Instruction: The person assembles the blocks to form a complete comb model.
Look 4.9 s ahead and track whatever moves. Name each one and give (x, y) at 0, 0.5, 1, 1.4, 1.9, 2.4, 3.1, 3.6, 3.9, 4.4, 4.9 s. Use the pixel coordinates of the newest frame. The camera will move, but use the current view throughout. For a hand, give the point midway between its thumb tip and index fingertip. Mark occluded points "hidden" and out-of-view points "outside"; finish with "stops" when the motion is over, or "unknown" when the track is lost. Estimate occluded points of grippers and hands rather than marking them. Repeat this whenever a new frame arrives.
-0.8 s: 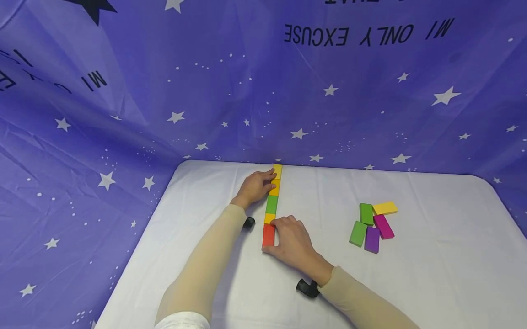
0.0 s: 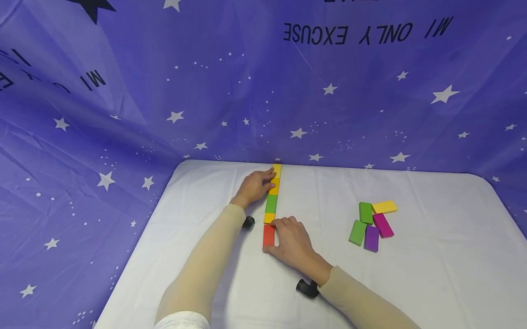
light green block: (357, 232) (357, 232) (357, 232) (357, 232) (357, 232) (357, 232) (357, 233) (351, 233) (349, 234) (345, 232) (330, 238)
right hand: (266, 239) (265, 238) (272, 230) (290, 222) (322, 218) (347, 225) (356, 232) (349, 235) (345, 235) (343, 233) (327, 239)

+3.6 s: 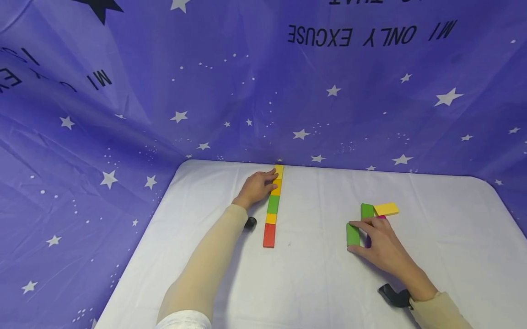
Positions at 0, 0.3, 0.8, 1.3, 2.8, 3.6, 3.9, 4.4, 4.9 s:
light green block: (353, 235) (351, 236) (347, 234) (332, 239) (278, 257) (269, 263) (269, 264) (268, 265) (266, 260)
right hand: (350, 237) (347, 237) (345, 235) (329, 241) (274, 261) (265, 266) (265, 267) (266, 265) (264, 261)

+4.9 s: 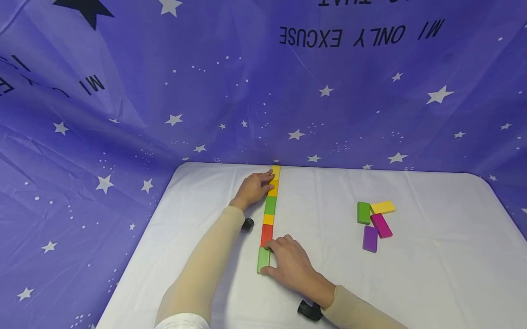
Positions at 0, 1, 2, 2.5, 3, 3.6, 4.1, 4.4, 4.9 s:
green block: (363, 213) (363, 213) (363, 213) (364, 212) (359, 209) (348, 206) stops
right hand: (261, 262) (295, 222) (358, 206) (362, 212) (357, 210) (349, 207) stops

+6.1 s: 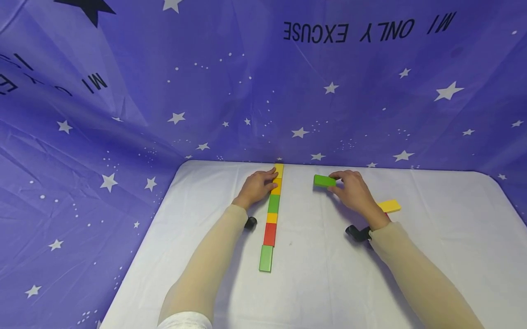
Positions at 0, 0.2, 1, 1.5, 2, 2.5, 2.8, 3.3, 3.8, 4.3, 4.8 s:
green block: (324, 182) (320, 177) (305, 169) (298, 169) (294, 169) stops
right hand: (329, 182) (324, 179) (308, 170) (301, 169) (298, 169) (296, 168) (296, 168) (307, 170) (332, 177) (368, 188) (392, 197)

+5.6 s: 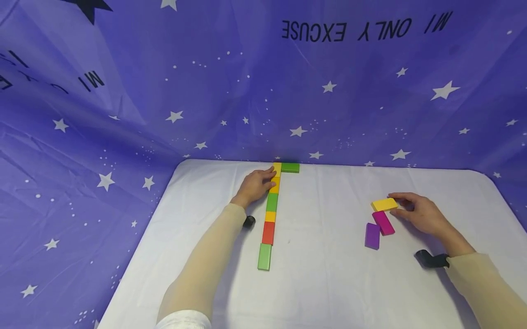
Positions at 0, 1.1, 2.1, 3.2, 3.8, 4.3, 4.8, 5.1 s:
yellow block: (384, 204) (385, 202) (351, 189) (317, 183) (305, 181) (298, 179) (293, 179) (292, 179)
right hand: (390, 204) (391, 204) (358, 191) (322, 184) (310, 182) (302, 179) (298, 179) (296, 180)

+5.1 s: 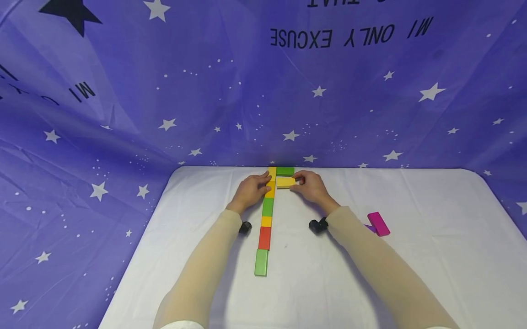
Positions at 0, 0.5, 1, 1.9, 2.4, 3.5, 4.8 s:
right hand: (291, 183) (290, 183) (289, 183) (299, 181) (326, 184) (374, 214) (389, 226)

